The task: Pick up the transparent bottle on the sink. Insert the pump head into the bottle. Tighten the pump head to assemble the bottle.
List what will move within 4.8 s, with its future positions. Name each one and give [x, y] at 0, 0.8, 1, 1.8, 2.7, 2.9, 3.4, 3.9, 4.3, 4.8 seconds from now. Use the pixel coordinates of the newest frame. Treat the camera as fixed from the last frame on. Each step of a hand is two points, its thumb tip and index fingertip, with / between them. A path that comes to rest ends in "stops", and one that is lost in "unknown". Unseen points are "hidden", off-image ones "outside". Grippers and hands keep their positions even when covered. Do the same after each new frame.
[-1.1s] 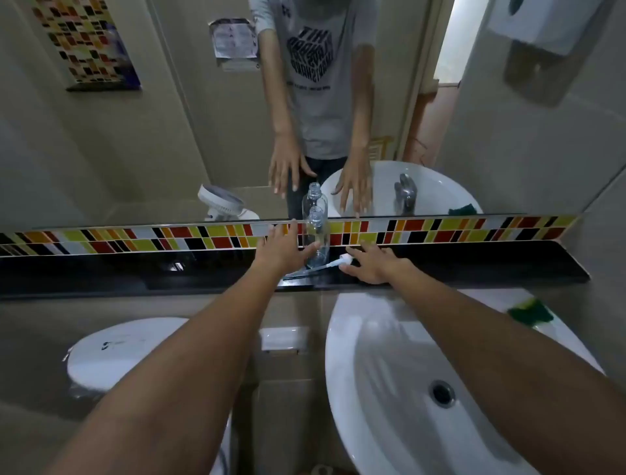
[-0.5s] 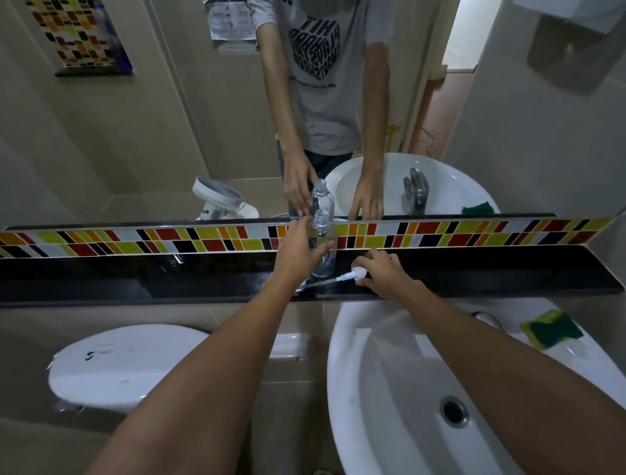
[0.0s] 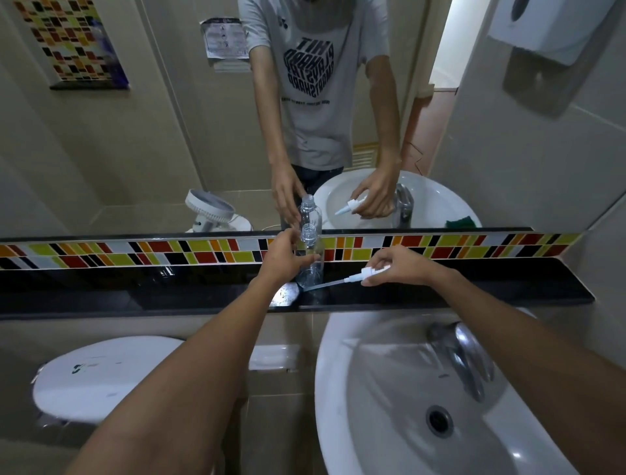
transparent plastic bottle: [310, 264] [311, 271] [314, 272] stops
white pump head with tube: [360, 276] [366, 229] [363, 211] [339, 156] [320, 227] [316, 232] stops
left hand: [320, 258]/[306, 240] [319, 267]/[305, 243] [321, 270]/[308, 246] [323, 276]/[316, 251] [325, 274]/[317, 253] [324, 275]/[316, 253] [324, 274]/[315, 256] [326, 274]/[314, 251] stops
right hand: [363, 283]/[367, 273] [370, 234]/[375, 197] [366, 216]/[377, 181] [339, 162]/[344, 147] [319, 239]/[321, 221] [313, 246]/[318, 230] [306, 248]/[329, 241] [321, 248]/[324, 234] [312, 250]/[315, 230] [311, 254]/[317, 232]

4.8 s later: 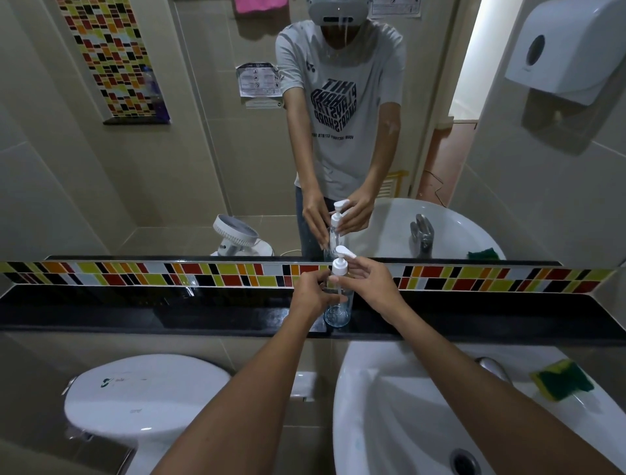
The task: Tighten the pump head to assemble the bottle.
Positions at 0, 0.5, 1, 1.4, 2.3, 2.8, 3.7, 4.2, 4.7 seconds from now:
right hand: [333, 281]/[338, 260] [331, 278]/[337, 257] [328, 279]/[334, 256] [332, 276]/[337, 258] [337, 273]/[341, 259] [334, 273]/[340, 257] [348, 253]/[350, 253] [346, 247]/[343, 250] [342, 246]/[343, 250]

